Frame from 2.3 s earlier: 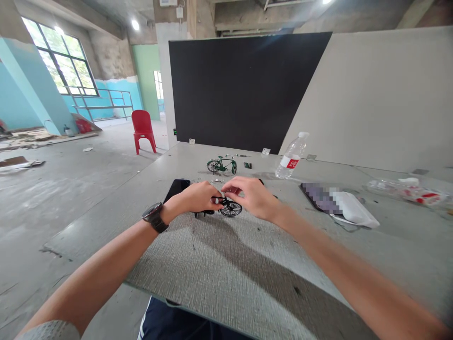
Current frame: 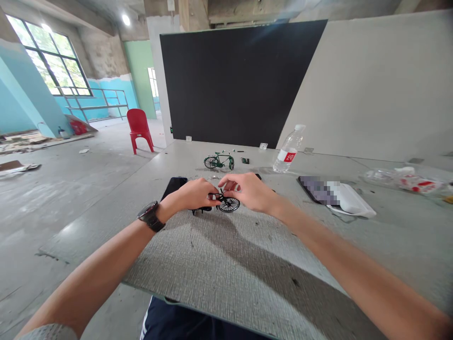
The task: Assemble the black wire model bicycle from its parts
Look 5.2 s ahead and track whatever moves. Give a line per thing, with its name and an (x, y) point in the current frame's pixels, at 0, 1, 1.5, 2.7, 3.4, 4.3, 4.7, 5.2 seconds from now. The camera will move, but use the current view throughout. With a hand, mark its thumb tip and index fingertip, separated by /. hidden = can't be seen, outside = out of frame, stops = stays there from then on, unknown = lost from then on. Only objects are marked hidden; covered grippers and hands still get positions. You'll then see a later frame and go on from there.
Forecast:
black wire model bicycle: (216, 201) (218, 203) (215, 204) (218, 203) (222, 206) (221, 210) (222, 209) (229, 207)
left hand: (220, 202)/(213, 202) (221, 202)/(212, 202) (224, 193)/(220, 195) (225, 189)/(223, 192) (230, 191)/(225, 194) (228, 197)/(231, 189) (224, 189)/(231, 187) (229, 190)/(233, 185)
right hand: (227, 193)/(219, 190) (227, 211)/(227, 184) (226, 214)/(224, 189) (233, 204)/(235, 199) (233, 206)/(235, 198) (238, 204)/(236, 196) (239, 204)/(238, 197) (242, 203)/(242, 193)

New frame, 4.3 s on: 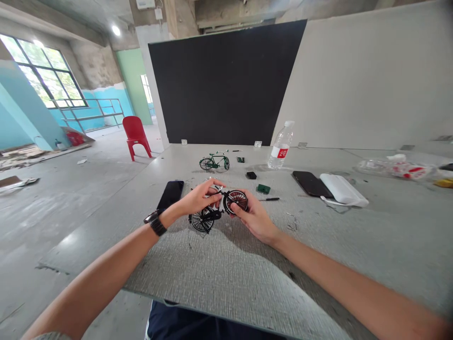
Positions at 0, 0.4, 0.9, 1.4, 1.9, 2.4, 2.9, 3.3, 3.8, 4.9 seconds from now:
left hand: (222, 196)/(225, 188) (218, 189)/(225, 186) (221, 190)/(226, 185) (220, 193)/(222, 188) (222, 191)/(223, 187) (223, 192)/(220, 189) (224, 195)/(222, 195) (229, 200)/(229, 198) stops
right hand: (231, 203)/(230, 195) (232, 202)/(232, 196) (235, 201)/(235, 192) (234, 202)/(235, 193) (237, 202)/(235, 193) (238, 198)/(234, 191) (224, 217)/(225, 191) (225, 221)/(225, 196) (226, 220)/(223, 195) (227, 210)/(226, 188)

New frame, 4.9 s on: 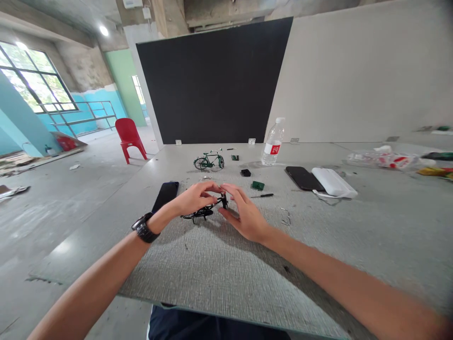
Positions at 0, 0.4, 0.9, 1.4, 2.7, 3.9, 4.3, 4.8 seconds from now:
small black-handled screwdriver: (264, 195) (264, 195) hidden hidden hidden hidden (243, 190) (242, 197)
right hand: (222, 209)/(220, 186) (226, 204)/(221, 194) (252, 187)/(248, 188) (254, 190)/(255, 194) (228, 180)/(224, 180) (227, 179)/(223, 181) (236, 188)/(229, 191) (230, 193)/(225, 193)

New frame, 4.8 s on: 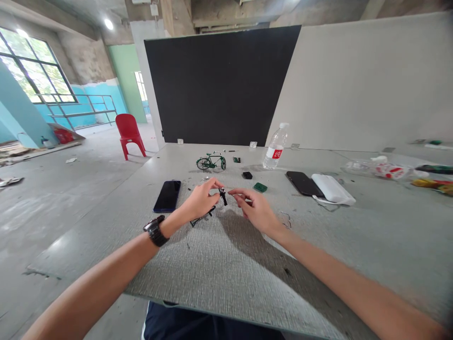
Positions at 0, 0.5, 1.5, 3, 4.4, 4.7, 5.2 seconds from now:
black wire model bicycle: (211, 208) (213, 208) (217, 203) (220, 200) stops
small black-handled screwdriver: (246, 199) (242, 203) (238, 205) (236, 216) (237, 213) (237, 220) (236, 214)
right hand: (234, 194)/(228, 195) (230, 196)/(225, 196) (230, 199)/(227, 197) (229, 201)/(228, 207) (226, 205)/(228, 207) stops

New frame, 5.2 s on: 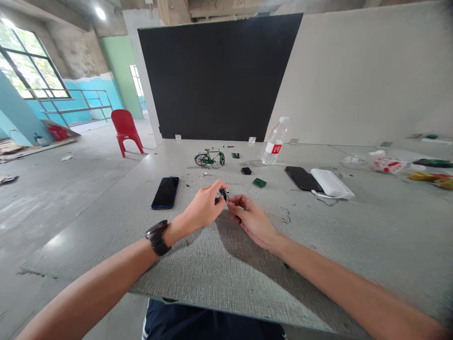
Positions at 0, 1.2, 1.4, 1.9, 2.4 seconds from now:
left hand: (221, 197)/(228, 190) (225, 191)/(227, 176) (224, 190)/(225, 176) (220, 188)/(221, 178) (223, 189)/(223, 179)
right hand: (226, 201)/(229, 203) (239, 188)/(240, 191) (237, 192)/(242, 190) (237, 192)/(243, 191) (237, 191)/(239, 191)

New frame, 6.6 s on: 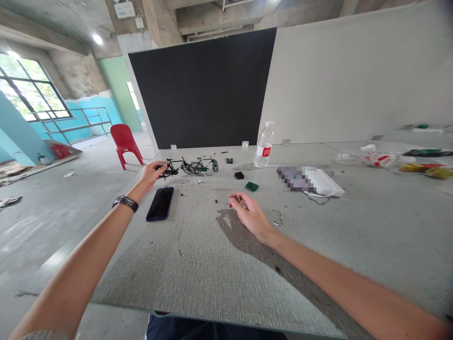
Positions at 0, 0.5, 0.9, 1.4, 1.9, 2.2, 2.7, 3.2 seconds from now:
small silver metal part: (199, 182) (199, 182) (199, 182) (199, 182) (200, 185) (201, 186) (217, 197) (215, 203)
left hand: (169, 165)/(168, 165) (171, 165)/(171, 166) (171, 168)/(171, 167) (171, 168)/(169, 166) (201, 192)/(202, 187) (202, 193)/(203, 191) (215, 201)/(215, 200) (216, 199)/(213, 199)
right hand: (231, 198)/(229, 199) (230, 199)/(228, 200) (229, 199)/(228, 201) (229, 200)/(227, 201) (228, 201)/(227, 201) (227, 202)/(226, 202) (225, 204)/(224, 196) (222, 207)/(221, 207)

